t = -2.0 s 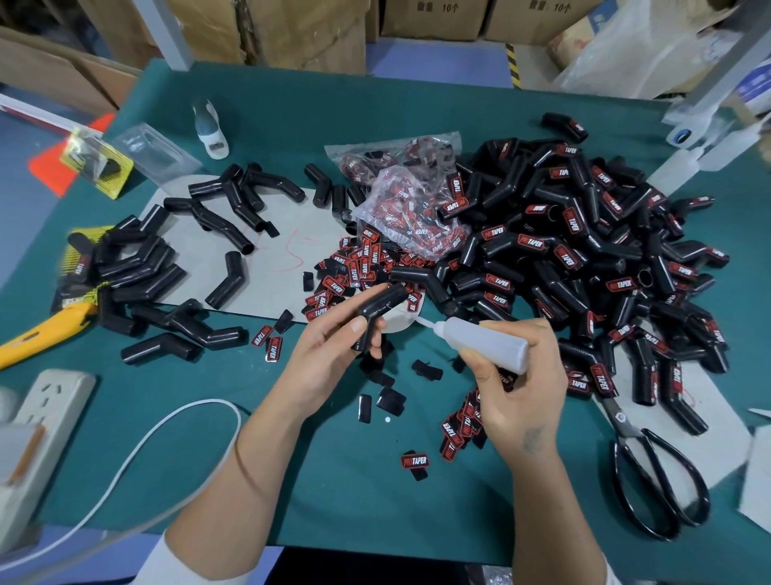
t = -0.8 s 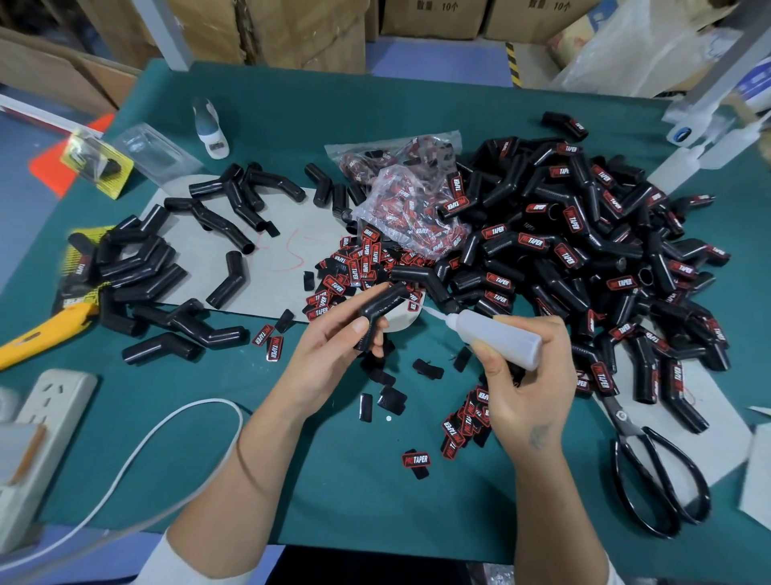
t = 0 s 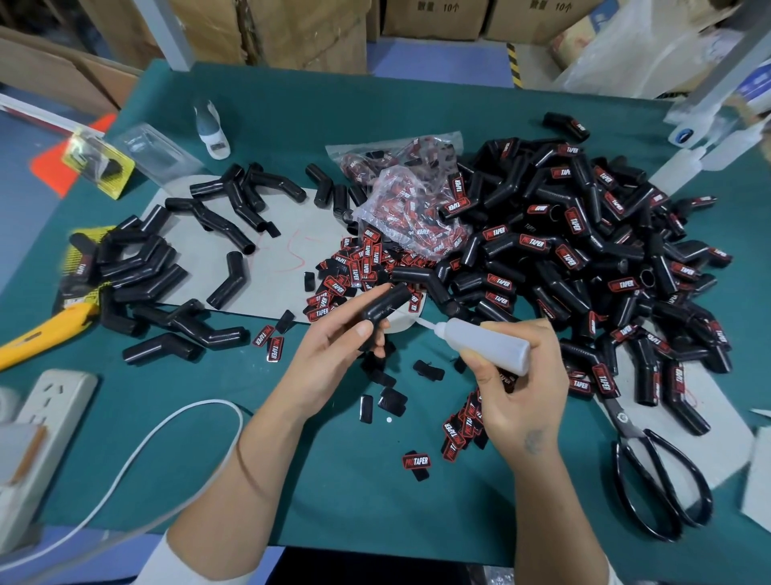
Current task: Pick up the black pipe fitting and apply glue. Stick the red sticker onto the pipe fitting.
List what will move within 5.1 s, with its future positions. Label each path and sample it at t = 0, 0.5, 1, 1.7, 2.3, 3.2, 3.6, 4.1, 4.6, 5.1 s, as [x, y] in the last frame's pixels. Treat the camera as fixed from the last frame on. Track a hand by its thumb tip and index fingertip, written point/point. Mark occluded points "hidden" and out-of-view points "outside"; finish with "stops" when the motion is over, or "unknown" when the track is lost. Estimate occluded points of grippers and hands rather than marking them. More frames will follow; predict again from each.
black angled pipe fitting: [378, 309] [380, 309] [379, 310] [376, 309] [377, 309] [376, 308] [372, 307] [342, 286] [348, 300] [356, 304]
white squeeze glue bottle: [484, 345] [480, 346] [480, 346] [487, 342] [489, 342] [499, 339] [512, 321] [434, 319] stops
left hand: [371, 323]/[386, 288] [372, 325]/[385, 289] [369, 320]/[386, 290] [362, 318]/[383, 290] [363, 317]/[384, 290] [365, 317]/[382, 290] [359, 314]/[378, 288] [333, 300]/[339, 278] [351, 306]/[352, 285] [362, 306]/[366, 285]
right hand: [470, 345]/[489, 326] [468, 348]/[484, 327] [468, 347]/[483, 328] [474, 344]/[493, 326] [475, 344]/[494, 325] [485, 340]/[503, 322] [500, 322]/[527, 311] [423, 328]/[444, 313] [462, 366]/[467, 359] [467, 442]/[438, 392]

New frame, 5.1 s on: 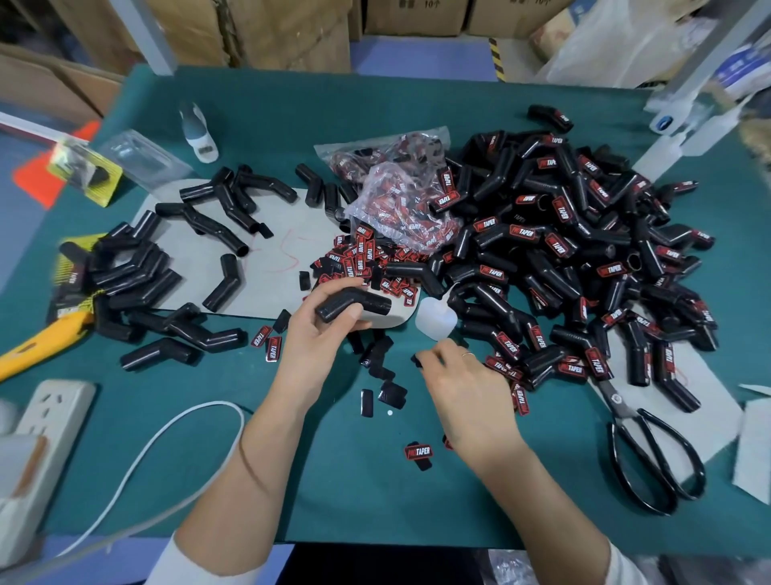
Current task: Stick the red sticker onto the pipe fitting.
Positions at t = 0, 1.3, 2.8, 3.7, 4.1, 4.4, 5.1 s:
black angled pipe fitting: [352, 299] [352, 306] [358, 312] stops
left hand: [357, 302]/[360, 280] [352, 306]/[311, 249] [366, 330]/[340, 264] stops
right hand: [466, 430]/[435, 383] [411, 325]/[401, 309] [387, 332]/[393, 337] stops

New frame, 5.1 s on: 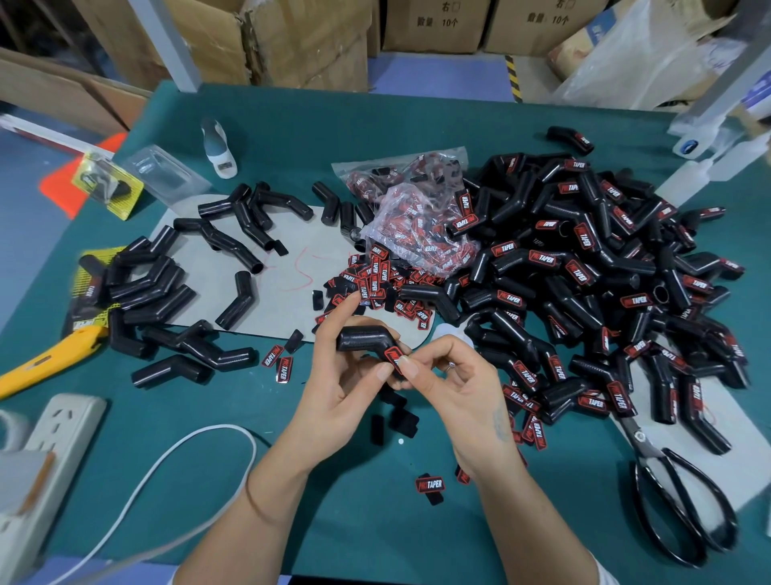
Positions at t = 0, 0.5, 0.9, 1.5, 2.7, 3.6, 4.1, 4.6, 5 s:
black angled pipe fitting: [376, 340] [375, 340] [374, 339] [355, 330] [364, 341] [372, 346] [372, 346] [371, 351] [377, 351]
red logo sticker: [395, 356] [393, 356] [391, 354] [376, 343] [386, 349] [394, 354] [395, 354] stops
left hand: [382, 361]/[358, 293] [384, 358]/[360, 294] [383, 357]/[361, 294] [372, 336]/[305, 279] [372, 339]/[349, 307] [376, 349]/[357, 315] [383, 347]/[366, 313] [380, 349]/[365, 318] [388, 354]/[374, 324]
right hand: [403, 361]/[409, 368] [401, 359]/[408, 367] [397, 361]/[408, 363] [392, 364]/[390, 353] [389, 365]/[394, 354] [398, 363]/[394, 357] [399, 362]/[399, 356] [394, 369]/[395, 354] [397, 367]/[397, 363]

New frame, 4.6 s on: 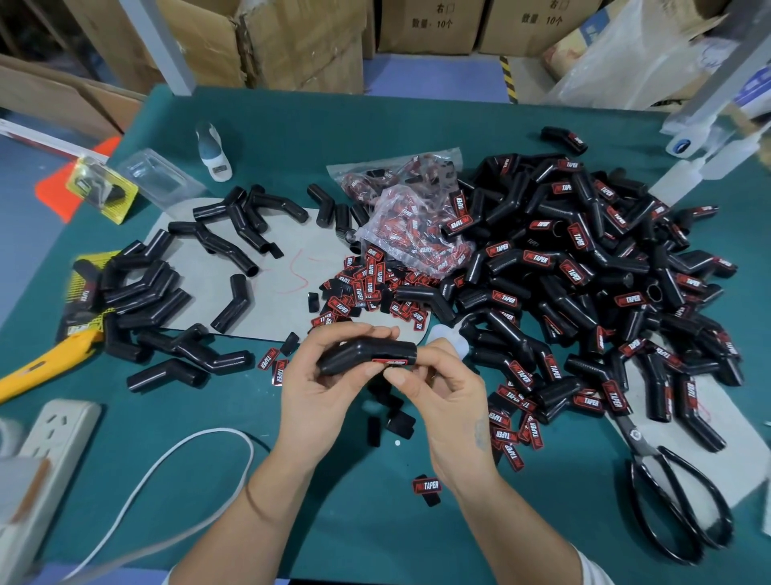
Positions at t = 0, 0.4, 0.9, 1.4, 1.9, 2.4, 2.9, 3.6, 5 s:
left hand: [375, 351]/[359, 320] [382, 355]/[368, 326] [382, 355]/[372, 325] [381, 355]/[372, 329] [376, 355]/[371, 335] [377, 356]/[383, 355] [377, 354]/[389, 348] [376, 356]/[386, 342] [378, 354]/[387, 341]
right hand: [389, 370]/[390, 355] [392, 368]/[392, 364] [391, 369]/[395, 366] [389, 367]/[392, 368] [395, 361]/[390, 358] [397, 363]/[394, 365] [400, 358]/[396, 362] [405, 358]/[393, 364] [405, 354]/[400, 343]

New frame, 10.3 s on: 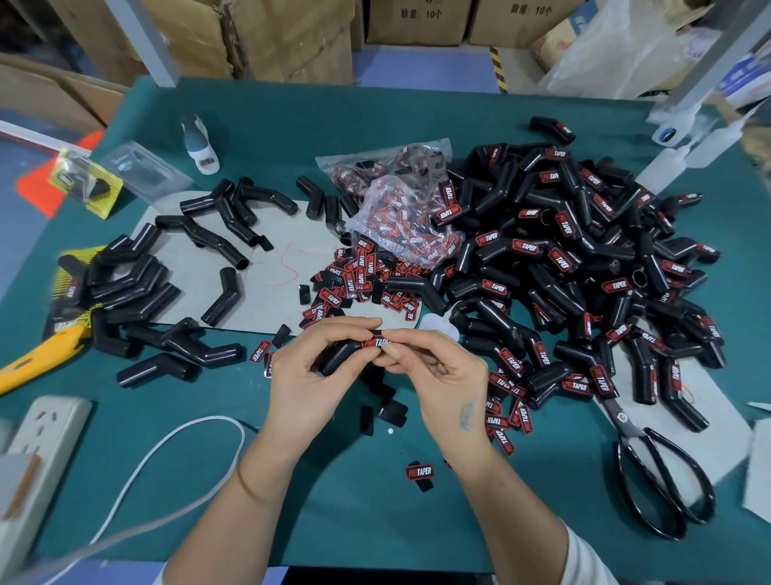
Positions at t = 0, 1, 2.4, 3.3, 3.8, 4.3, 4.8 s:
black angled pipe fitting: [352, 347] [352, 348] [356, 346] [370, 343] [370, 341] [368, 339] [363, 336]
right hand: [389, 345]/[387, 331] [389, 344]/[387, 334] [393, 342]/[390, 311] [381, 350]/[395, 301] [389, 343]/[402, 295] [399, 339]/[403, 296] [399, 336]/[409, 295]

